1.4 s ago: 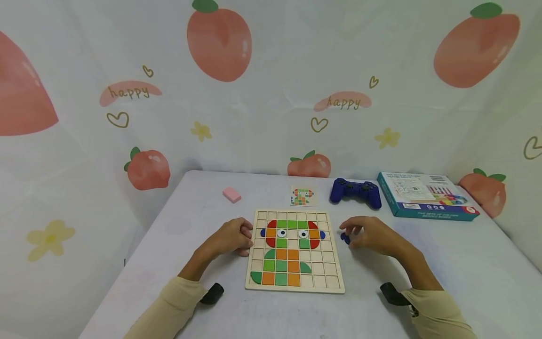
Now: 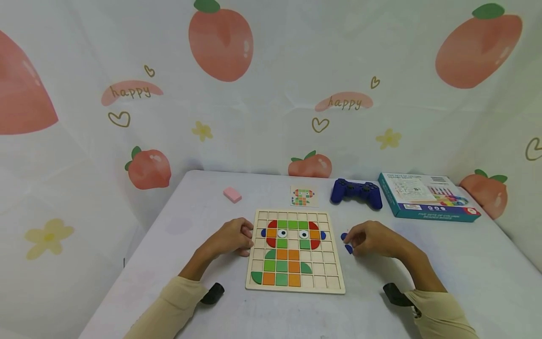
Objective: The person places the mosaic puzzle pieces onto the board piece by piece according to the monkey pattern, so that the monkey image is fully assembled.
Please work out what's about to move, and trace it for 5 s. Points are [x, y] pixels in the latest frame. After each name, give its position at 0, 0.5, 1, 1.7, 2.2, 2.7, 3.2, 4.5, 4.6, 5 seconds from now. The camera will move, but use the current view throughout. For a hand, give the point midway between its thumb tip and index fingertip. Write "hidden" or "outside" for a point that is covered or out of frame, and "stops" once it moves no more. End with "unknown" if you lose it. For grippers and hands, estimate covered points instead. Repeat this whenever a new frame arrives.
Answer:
blue semicircle puzzle piece: [349, 249] [348, 247] [337, 244] [307, 250] [281, 254] [266, 260] [257, 262] stops
right hand: [348, 252] [346, 253] [334, 248] [303, 255] [276, 261] [260, 267] [251, 269] [284, 250] [293, 247] [324, 238]

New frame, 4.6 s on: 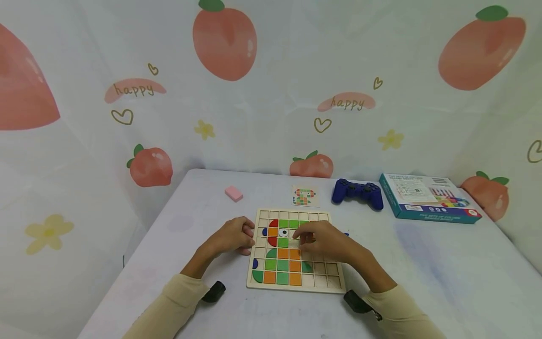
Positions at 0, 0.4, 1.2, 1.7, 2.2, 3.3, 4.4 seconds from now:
blue semicircle puzzle piece: [346, 234] [346, 236] [346, 238] [346, 243] [345, 244] [289, 244] [260, 249]
right hand: [294, 246] [325, 237] [341, 240] [344, 247] [342, 247] [284, 249] [254, 255]

